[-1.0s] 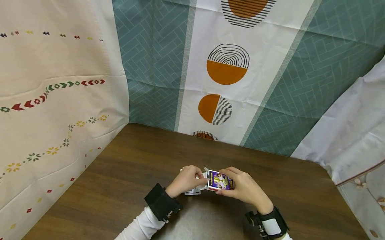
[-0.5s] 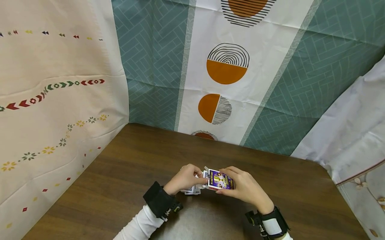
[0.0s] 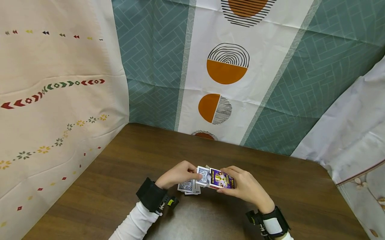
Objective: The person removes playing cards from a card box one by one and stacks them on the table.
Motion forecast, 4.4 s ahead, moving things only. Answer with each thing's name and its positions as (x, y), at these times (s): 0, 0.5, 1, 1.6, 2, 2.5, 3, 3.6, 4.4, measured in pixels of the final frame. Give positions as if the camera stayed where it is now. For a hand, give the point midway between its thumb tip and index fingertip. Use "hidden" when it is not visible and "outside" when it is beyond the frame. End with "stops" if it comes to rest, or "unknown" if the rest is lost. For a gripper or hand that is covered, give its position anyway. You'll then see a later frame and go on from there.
blue-backed playing card: (203, 175) (196, 171) (188, 157) (177, 171) (187, 178) (186, 179) stops
left hand: (198, 180) (185, 171) (177, 159) (177, 162) (182, 169) (181, 170) (186, 169) (201, 184) (196, 181)

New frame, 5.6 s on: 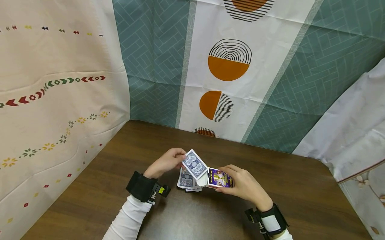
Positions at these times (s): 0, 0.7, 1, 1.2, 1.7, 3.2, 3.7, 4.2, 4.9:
blue-backed playing card: (194, 164) (184, 174) (185, 175) (187, 175) (185, 181) stops
left hand: (185, 159) (183, 161) (183, 163) (183, 163) (181, 163) (202, 181) (201, 181) (194, 176) (188, 171)

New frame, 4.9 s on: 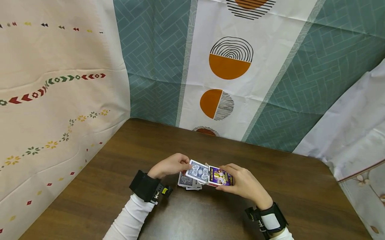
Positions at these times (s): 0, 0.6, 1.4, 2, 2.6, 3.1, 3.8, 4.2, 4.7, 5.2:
blue-backed playing card: (198, 171) (184, 169) (186, 175) (190, 177) stops
blue-backed playing card: hidden hidden hidden hidden hidden (206, 174) (202, 169) (199, 167) (193, 160) (186, 169)
left hand: (188, 170) (179, 159) (181, 164) (189, 165) (203, 179) (203, 177) (193, 171) (189, 166) (183, 158) (181, 159)

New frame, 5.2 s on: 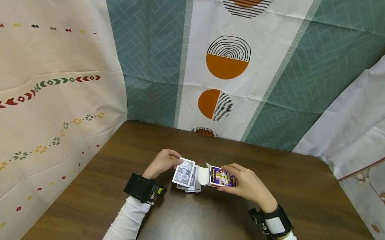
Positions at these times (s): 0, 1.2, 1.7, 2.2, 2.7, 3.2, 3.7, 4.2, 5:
blue-backed playing card: (183, 172) (185, 176) (186, 180) (186, 180) (186, 180) (186, 180) (186, 180) (186, 180) hidden
blue-backed playing card: hidden hidden hidden hidden hidden (201, 175) (191, 167) (186, 160) (185, 176)
left hand: (180, 161) (179, 167) (182, 165) (202, 181) (202, 182) (192, 177) (180, 164) (176, 155) (179, 165)

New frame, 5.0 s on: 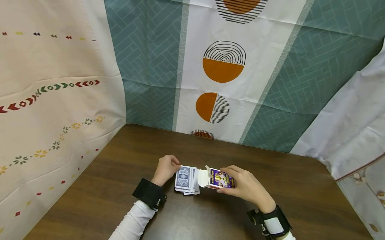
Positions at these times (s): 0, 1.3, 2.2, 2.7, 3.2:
purple card box: (221, 179) (224, 188) (219, 184) (217, 182) hidden
left hand: (178, 167) (178, 166) (222, 209) (225, 210) unknown
right hand: (217, 182) (225, 187) (220, 187) (214, 184) unknown

